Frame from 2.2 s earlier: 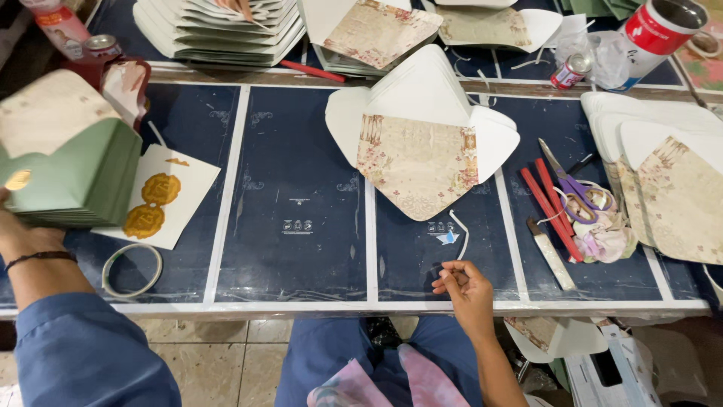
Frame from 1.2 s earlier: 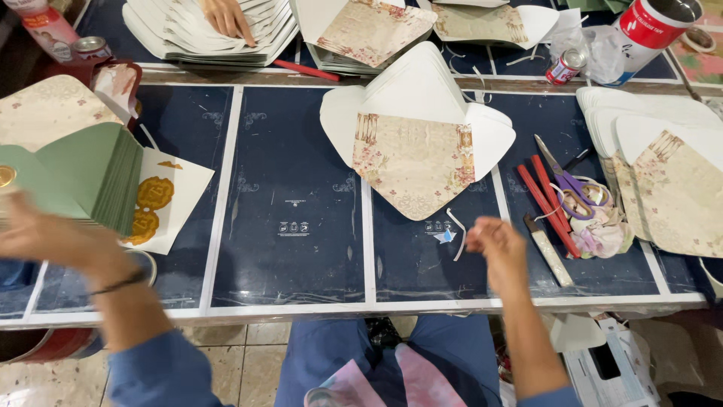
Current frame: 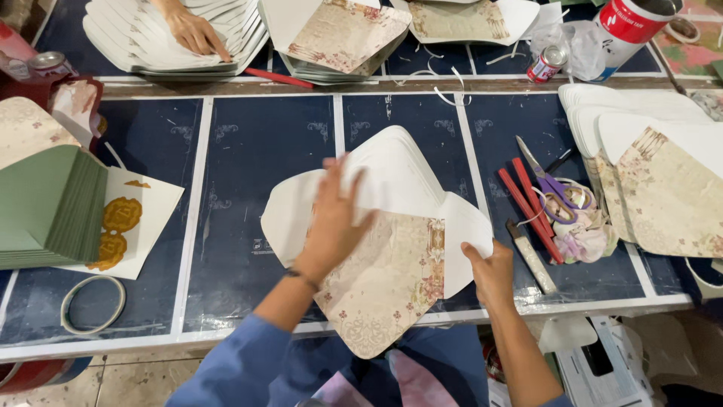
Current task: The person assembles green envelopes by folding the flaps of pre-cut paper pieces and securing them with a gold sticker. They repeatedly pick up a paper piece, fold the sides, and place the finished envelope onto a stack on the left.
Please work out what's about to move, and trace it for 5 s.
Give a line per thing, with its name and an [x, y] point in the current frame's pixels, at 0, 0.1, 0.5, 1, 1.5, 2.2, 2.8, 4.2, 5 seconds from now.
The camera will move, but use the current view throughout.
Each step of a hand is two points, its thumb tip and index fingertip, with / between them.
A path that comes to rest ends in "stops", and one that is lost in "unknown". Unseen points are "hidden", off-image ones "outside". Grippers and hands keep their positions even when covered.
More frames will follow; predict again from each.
stack of unfolded white envelopes with floral liners: [382, 237] [379, 234] [377, 236] [375, 245] [377, 240] [377, 238] [377, 241] [381, 233] [382, 207]
long red stick tool: [530, 216] [530, 216] [530, 216] [530, 216] [530, 216] [530, 216] [530, 216] [530, 216] [522, 180]
left hand: [369, 212]/[359, 172] [406, 234]/[394, 189] [409, 240]/[394, 197] [408, 246]/[393, 203] [408, 246]/[393, 204] [408, 247]/[393, 205] [408, 247]/[393, 205] [408, 225]/[395, 188] [416, 205]/[397, 167]
right hand: [457, 245]/[464, 243] [467, 240]/[479, 229] [407, 150]/[424, 136] [398, 163]/[414, 157] [420, 164]/[432, 155] [412, 178]/[422, 175] [407, 180]/[420, 182] [416, 160]/[426, 162] [528, 199]/[537, 190]

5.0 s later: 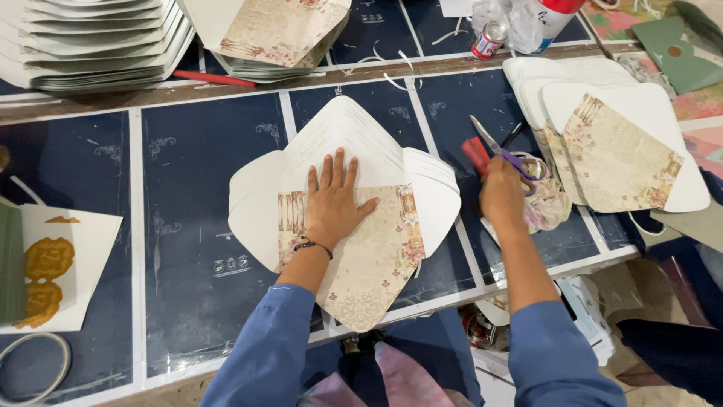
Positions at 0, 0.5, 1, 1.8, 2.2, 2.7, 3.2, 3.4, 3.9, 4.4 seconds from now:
stack of unfolded white envelopes with floral liners: [346, 208] [346, 210] [346, 214] [346, 224] [345, 228] [347, 233] [347, 236] [348, 234] [345, 241] [348, 243]
long red stick tool: [479, 161] [381, 131] [373, 124] [375, 215] [377, 174] [375, 141] [380, 136] [378, 192] [377, 164] [384, 148]
left hand: [380, 200]/[355, 162] [379, 201]/[349, 161] [376, 212]/[347, 170] [379, 229]/[348, 184] [378, 234]/[348, 189] [379, 238]/[347, 194] [380, 244]/[348, 199] [378, 248]/[348, 202] [378, 252]/[347, 206] [380, 256]/[348, 210]
right hand: [487, 178]/[494, 168] [394, 159]/[388, 148] [386, 151]/[381, 141] [386, 238]/[381, 217] [380, 201]/[377, 185] [384, 166]/[378, 146] [389, 157]/[384, 144] [382, 219]/[378, 207] [385, 191]/[381, 175] [392, 172]/[387, 159]

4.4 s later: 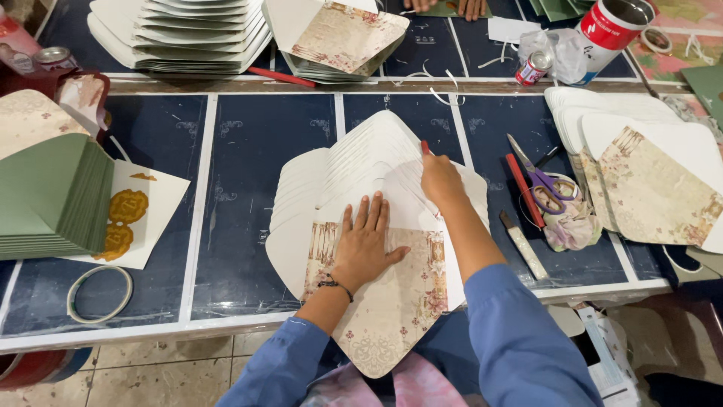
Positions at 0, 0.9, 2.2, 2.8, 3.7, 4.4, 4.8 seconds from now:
long red stick tool: [426, 150] [351, 195] [511, 190] stops
left hand: [410, 249]/[385, 204] [400, 257]/[385, 222] [414, 262]/[386, 215] [411, 255]/[386, 209] [411, 256]/[385, 210] [412, 263]/[383, 207] [413, 264]/[386, 203]
right hand: [430, 175]/[425, 163] [352, 191]/[350, 188] [424, 206]/[432, 201] [413, 202]/[413, 204] [415, 193]/[419, 196] [412, 193]/[426, 188] [415, 187]/[417, 189]

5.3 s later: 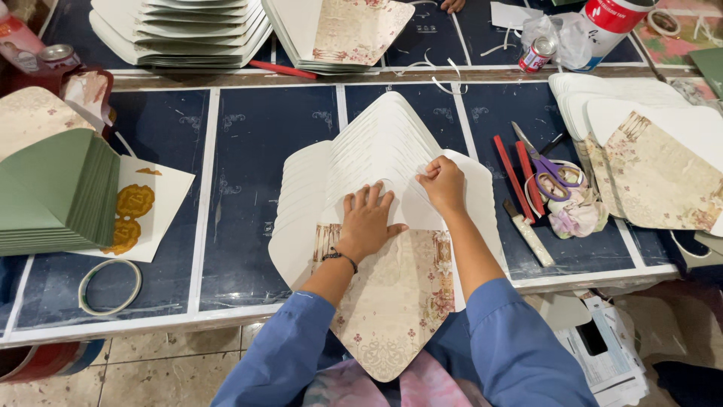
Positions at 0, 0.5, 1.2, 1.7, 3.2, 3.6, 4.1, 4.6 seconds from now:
left hand: [406, 229]/[389, 195] [412, 233]/[386, 176] [415, 230]/[387, 176] [413, 233]/[386, 177] [414, 236]/[385, 178] [408, 215]/[386, 179] [407, 214]/[385, 178] [407, 221]/[385, 183]
right hand: [420, 178]/[428, 173] [423, 170]/[432, 166] [422, 163]/[428, 166] [421, 166]/[424, 168] [421, 160]/[425, 160] [422, 156]/[435, 153] [421, 153]/[423, 154] [420, 154]/[432, 148]

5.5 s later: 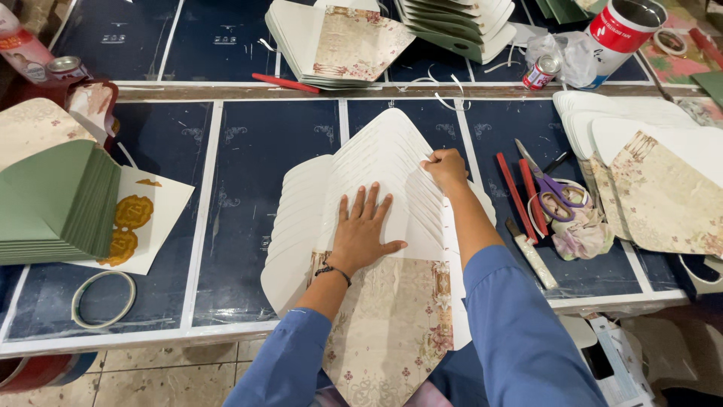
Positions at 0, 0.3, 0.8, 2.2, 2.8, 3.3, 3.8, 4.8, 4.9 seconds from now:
stack of unfolded white envelopes with floral liners: [381, 251] [382, 254] [381, 252] [381, 252] [392, 232] stops
left hand: [410, 244]/[390, 197] [410, 247]/[391, 199] [410, 248]/[390, 200] [408, 248]/[391, 205] [418, 225]/[401, 183] [410, 222]/[397, 180] [362, 231]/[334, 184] [438, 225]/[410, 183] [440, 227]/[410, 183]
right hand: [423, 164]/[426, 165] [424, 168]/[428, 167] [423, 158]/[434, 158] [424, 150]/[432, 151] [437, 149]/[449, 126] [404, 283]/[420, 241] [401, 283]/[419, 244] [517, 261]/[527, 245] [519, 261]/[529, 247]

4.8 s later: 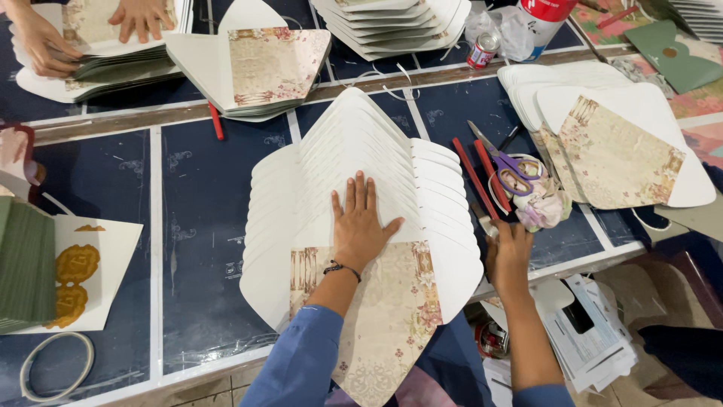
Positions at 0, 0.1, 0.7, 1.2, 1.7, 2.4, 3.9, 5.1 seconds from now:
blade with white-wrapped handle: [489, 227] [490, 229] [480, 212] [403, 198] [403, 195] [396, 184] [393, 167] [391, 151]
right hand: [487, 240]/[493, 224] [489, 240]/[495, 225] [476, 211]/[473, 201] [403, 207]/[409, 192] [407, 203]/[412, 191] [402, 201]/[408, 179] [400, 186]/[403, 164] [397, 172]/[402, 150]

